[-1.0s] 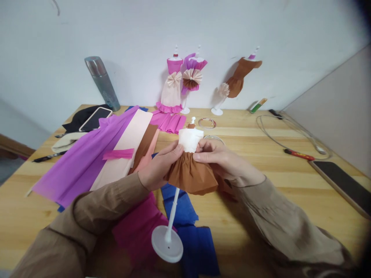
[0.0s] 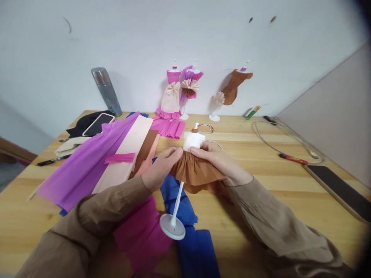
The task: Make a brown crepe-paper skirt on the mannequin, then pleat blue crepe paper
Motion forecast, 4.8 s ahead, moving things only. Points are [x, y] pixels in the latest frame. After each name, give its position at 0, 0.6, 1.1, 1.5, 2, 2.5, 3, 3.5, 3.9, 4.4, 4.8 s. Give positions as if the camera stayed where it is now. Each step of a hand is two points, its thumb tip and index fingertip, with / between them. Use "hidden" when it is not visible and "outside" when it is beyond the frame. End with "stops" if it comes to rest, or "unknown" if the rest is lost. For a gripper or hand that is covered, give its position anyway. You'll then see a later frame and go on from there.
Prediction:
white miniature mannequin on stand: [192, 144] [185, 149] [178, 149] [180, 145] [186, 145] [188, 147] stops
brown crepe-paper skirt strip: [196, 170] [191, 176] [179, 168] [186, 170] [189, 177] [193, 181] [193, 183] [199, 186] stops
right hand: [188, 149]/[189, 153] [190, 143]/[194, 158] [183, 166]/[174, 165] [201, 163]/[193, 161] [194, 157]/[196, 160] [192, 166]/[198, 167] [191, 166]/[199, 168] [194, 168]/[202, 169] [194, 168]/[200, 168] [195, 167]/[202, 168] [193, 170]/[200, 168]

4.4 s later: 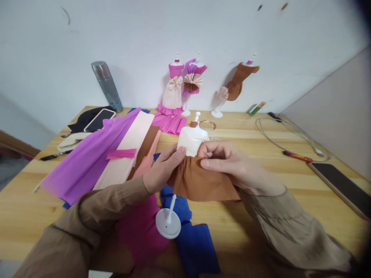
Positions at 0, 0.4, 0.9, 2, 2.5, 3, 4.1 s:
white miniature mannequin on stand: [191, 144] [191, 145] [192, 145] [189, 145] [189, 143] [183, 148] [185, 142]
brown crepe-paper skirt strip: [201, 181] [201, 182] [200, 182] [197, 175] [200, 173] [190, 176] [191, 174]
left hand: [188, 145]/[199, 146] [193, 146]/[201, 145] [192, 146]/[201, 147] [194, 144]/[206, 149] unknown
right hand: [196, 163]/[203, 164] [194, 165]/[201, 164] [192, 164]/[203, 164] [191, 149]/[195, 154] [188, 146]/[197, 154] [188, 171]/[182, 164] [189, 150]/[196, 157]

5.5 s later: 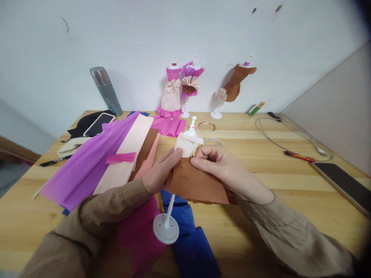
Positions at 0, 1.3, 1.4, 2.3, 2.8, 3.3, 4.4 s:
right hand: [187, 159]/[203, 168] [189, 158]/[196, 162] [189, 159]/[195, 163] [188, 160]/[194, 163] [185, 163]/[193, 165] [183, 162]/[197, 164] [187, 162]/[191, 162]

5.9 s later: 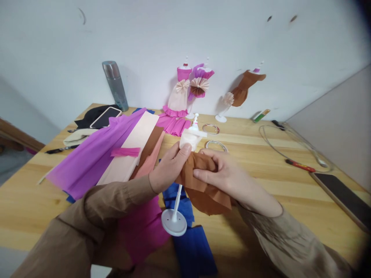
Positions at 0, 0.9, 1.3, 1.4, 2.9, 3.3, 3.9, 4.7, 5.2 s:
brown crepe-paper skirt strip: [202, 184] [203, 184] [202, 183] [201, 183] [185, 164] [187, 169] [195, 174] [202, 179] [200, 179]
left hand: [190, 144]/[197, 152] [191, 146]/[193, 161] [196, 148]/[198, 160] unknown
right hand: [192, 171]/[197, 170] [194, 160]/[203, 165] [192, 161]/[205, 164] [193, 163]/[206, 164] [186, 189]/[178, 189] [203, 144]/[204, 158] [196, 155]/[206, 162] [195, 159]/[201, 165] [193, 156]/[203, 162]

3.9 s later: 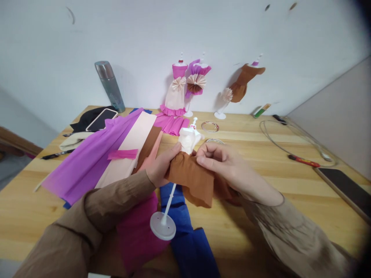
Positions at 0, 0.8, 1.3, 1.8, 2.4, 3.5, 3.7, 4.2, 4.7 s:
brown crepe-paper skirt strip: [192, 176] [200, 181] [198, 181] [197, 181] [199, 178] [196, 177] [197, 178] stops

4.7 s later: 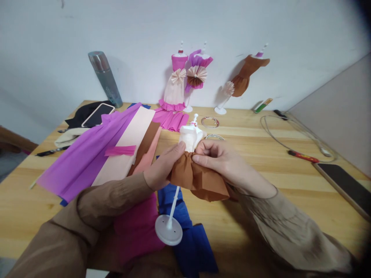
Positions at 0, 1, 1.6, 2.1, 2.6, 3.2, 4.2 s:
white miniature mannequin on stand: [190, 140] [190, 140] [185, 147] [183, 144] [185, 141] [188, 138] [176, 133]
brown crepe-paper skirt strip: [198, 176] [199, 171] [203, 159] [202, 160] [211, 170] [206, 175] [202, 151]
left hand: [191, 140]/[203, 149] [182, 136]/[202, 147] [182, 146]/[196, 163] [179, 146]/[198, 164] unknown
right hand: [189, 157]/[202, 160] [197, 151]/[203, 156] [206, 138]/[201, 133] [213, 139]/[206, 131] [219, 146]/[210, 141] [214, 162]/[207, 159] [219, 136]/[214, 130]

